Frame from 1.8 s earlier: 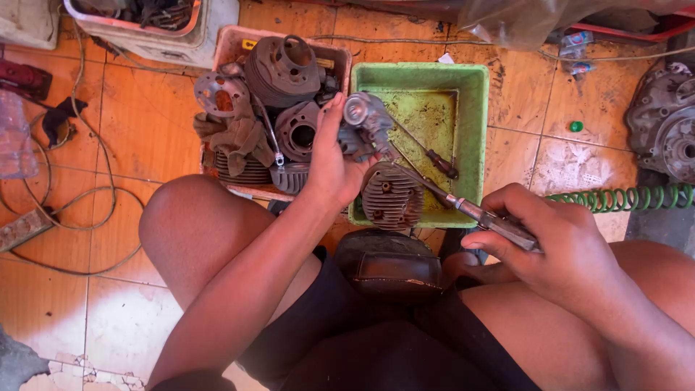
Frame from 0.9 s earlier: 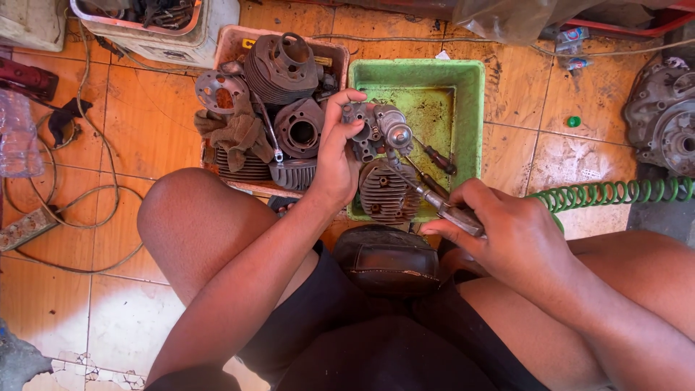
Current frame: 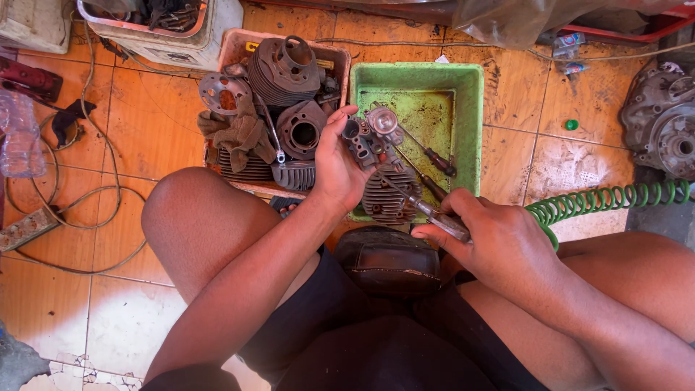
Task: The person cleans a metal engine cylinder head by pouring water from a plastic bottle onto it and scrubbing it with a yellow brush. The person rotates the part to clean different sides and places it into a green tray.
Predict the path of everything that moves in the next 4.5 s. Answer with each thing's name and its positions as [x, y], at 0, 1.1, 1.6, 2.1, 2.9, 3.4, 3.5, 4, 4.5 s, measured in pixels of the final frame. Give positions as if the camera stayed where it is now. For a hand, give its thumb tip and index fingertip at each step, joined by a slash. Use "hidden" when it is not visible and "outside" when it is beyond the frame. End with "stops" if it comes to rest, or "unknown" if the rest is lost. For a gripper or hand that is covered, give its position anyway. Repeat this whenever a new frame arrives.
grey metal carburetor body: [369, 136] [372, 126] [361, 126] [382, 139] [414, 147] [398, 148] [392, 142] [382, 167] [394, 180]
metal air blow gun with green coiled hose: [432, 214] [417, 214] [449, 203] [458, 202] [483, 126] [461, 128] [451, 134] [442, 151] [431, 165]
left hand: [344, 122]/[355, 112] [356, 121]/[362, 125] [382, 139]/[336, 101] [397, 159]/[371, 118] [402, 153]/[404, 142] [395, 152]/[397, 139] [391, 142]/[394, 136] [364, 124]/[403, 127] [382, 147]/[399, 157]
right hand: [422, 237]/[453, 214] [404, 236]/[440, 213] [437, 229]/[463, 206] [446, 232]/[475, 203] [434, 152]/[462, 135] [430, 152]/[449, 138] [427, 158]/[444, 142] [414, 166]/[415, 146] [409, 194]/[416, 163]

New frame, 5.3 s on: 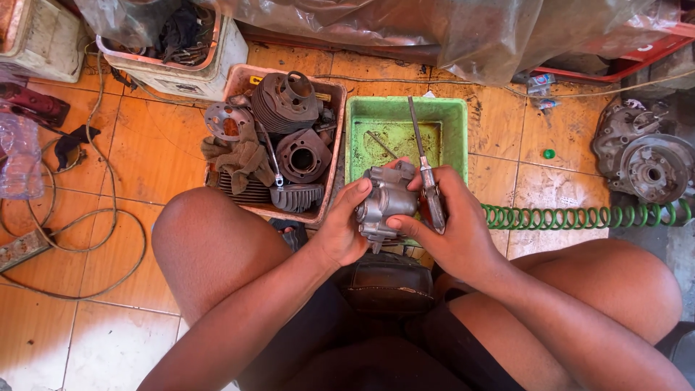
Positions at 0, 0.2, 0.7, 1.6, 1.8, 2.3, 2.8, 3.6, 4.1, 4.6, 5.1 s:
grey metal carburetor body: [386, 203] [390, 201] [391, 194] [176, 146] [183, 158] [146, 166] [93, 201] [106, 223] [170, 223] [138, 165] [172, 260]
metal air blow gun with green coiled hose: [429, 187] [431, 185] [427, 161] [378, 214] [363, 185] [371, 154] [358, 141] [382, 146] stops
left hand: [372, 175]/[397, 173] [371, 174]/[401, 169] [380, 171]/[398, 152] [130, 151]/[188, 99] [142, 157]/[187, 113] [103, 167]/[155, 123] [52, 212]/[101, 158] [66, 230]/[110, 188] [168, 202]/[190, 177] [113, 159]/[162, 138] [135, 260]/[179, 215]
right hand: [391, 218]/[415, 188] [394, 211]/[416, 184] [412, 158]/[412, 157] [352, 221]/[361, 203] [344, 192]/[357, 177] [365, 152]/[365, 148] [335, 145]/[338, 132] [353, 287]/[349, 253] [375, 315]/[360, 262] [351, 326]/[337, 276] [348, 324]/[338, 275]

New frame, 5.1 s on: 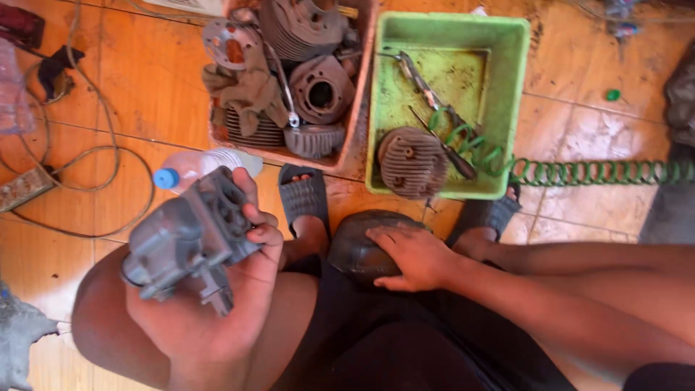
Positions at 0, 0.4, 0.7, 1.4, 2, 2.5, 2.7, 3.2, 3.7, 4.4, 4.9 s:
grey metal carburetor body: [193, 237] [279, 261] [436, 240] [622, 306] [635, 251] [293, 155] [165, 166] [147, 138] [126, 142] [77, 129] [40, 126]
clear plastic bottle with blue cap: [204, 167] [204, 167] [204, 167] [204, 167] [204, 167] [204, 167] [204, 167] hidden hidden hidden [242, 169]
left hand: [149, 238]/[196, 180] [246, 249]/[309, 200] [430, 212]/[476, 200] [643, 277]/[660, 303] [662, 222]/[670, 232] [250, 130]/[347, 81] [114, 158]/[191, 101] [94, 124]/[182, 86] [66, 127]/[142, 90] [20, 119]/[47, 105] outside/[15, 91]
right hand: [376, 283]/[367, 232] [372, 288]/[374, 236] [398, 297]/[421, 256] outside outside [472, 219]/[473, 166] [413, 218]/[406, 146] [396, 185]/[401, 122] [386, 189]/[399, 120] [222, 183]/[222, 149] [246, 196]/[239, 150]

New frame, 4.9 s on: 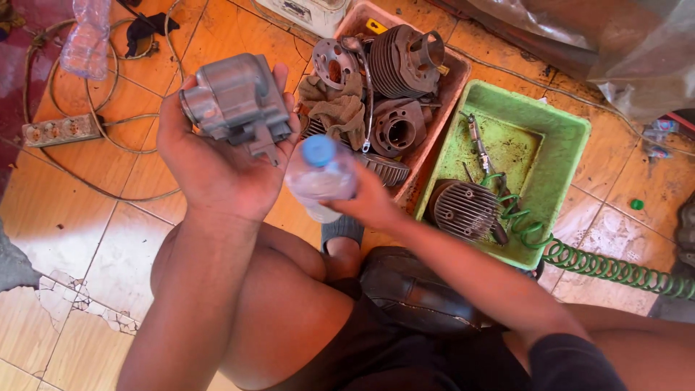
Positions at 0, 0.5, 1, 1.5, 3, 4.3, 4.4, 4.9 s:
grey metal carburetor body: [239, 101] [335, 123] [421, 142] [419, 159] [420, 162] [396, 159] [395, 157] [406, 159]
clear plastic bottle with blue cap: [321, 179] [539, 213] [527, 305] [514, 289] [503, 263] [507, 270] [504, 272] [509, 260]
left hand: [196, 82]/[236, 67] [306, 98]/[350, 80] [401, 122]/[418, 123] [412, 136]/[393, 140] [437, 181]/[426, 140] [389, 131]/[416, 143] [387, 129]/[416, 141] [397, 130]/[420, 131]
right hand: [323, 206]/[328, 162] [558, 267]/[543, 188] [520, 301]/[497, 254] [495, 275]/[480, 255] [490, 245]/[480, 240] [490, 256]/[487, 245] [488, 259]/[485, 252] [492, 243]/[496, 235]

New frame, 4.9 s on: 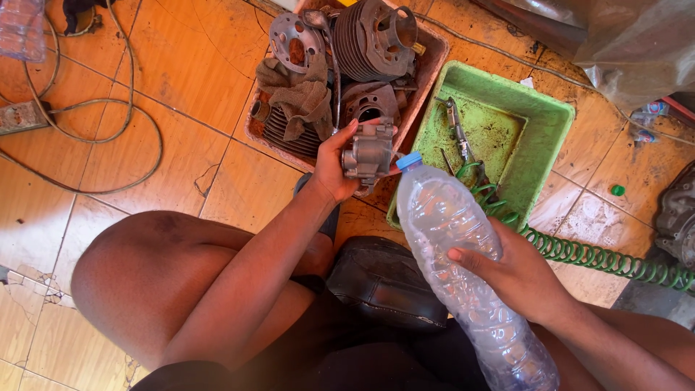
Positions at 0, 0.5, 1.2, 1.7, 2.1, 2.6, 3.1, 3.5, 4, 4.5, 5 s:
grey metal carburetor body: [369, 152] [372, 142] [378, 138] [382, 134] [381, 135] [378, 136] [378, 136] [375, 136] [370, 124] [376, 131] [383, 137]
clear plastic bottle with blue cap: [467, 269] [472, 271] [472, 269] [470, 267] [464, 257] [479, 249] [475, 242] [467, 228] [425, 249] [396, 298] [374, 245]
left hand: [357, 121]/[384, 120] [354, 122]/[391, 122] [354, 112]/[373, 117] [374, 118]/[382, 121] [361, 115]/[379, 123] [362, 111]/[381, 123] [363, 116]/[379, 131] [369, 115]/[383, 130] [352, 106]/[378, 106] [359, 104]/[387, 108] [375, 114]/[383, 112]
right hand: [452, 249]/[460, 236] [453, 251]/[460, 239] [453, 249]/[467, 236] [452, 251]/[470, 232] [445, 252]/[470, 221] [461, 239]/[490, 216] [456, 229]/[485, 205] [454, 219]/[481, 190] [431, 269]/[439, 233] [394, 308]/[391, 267] [401, 253]/[384, 227]

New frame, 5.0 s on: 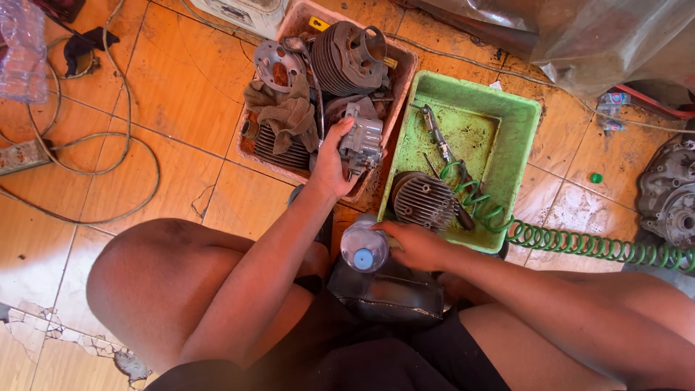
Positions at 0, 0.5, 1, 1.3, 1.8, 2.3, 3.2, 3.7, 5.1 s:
grey metal carburetor body: [362, 142] [359, 136] [351, 131] [347, 130] [349, 128] [350, 128] [354, 121] [354, 114] [380, 81]
yellow brush: [319, 24] [319, 24] [319, 24] [319, 24] hidden hidden [321, 0] outside [449, 119]
left hand: [351, 121]/[360, 120] [343, 113]/[348, 127] [338, 111]/[341, 122] [335, 111]/[339, 119] [338, 111]/[346, 120] [337, 113]/[356, 116] [341, 106]/[356, 114] [328, 92]/[365, 96] [382, 113]/[386, 59]
right hand: [391, 251]/[373, 228] [399, 86]/[409, 71] [393, 61]/[391, 56] [394, 54]/[390, 52] [314, 22]/[307, 22] [312, 18]/[306, 7] [318, 11]/[323, 3] outside [483, 167]/[477, 141]

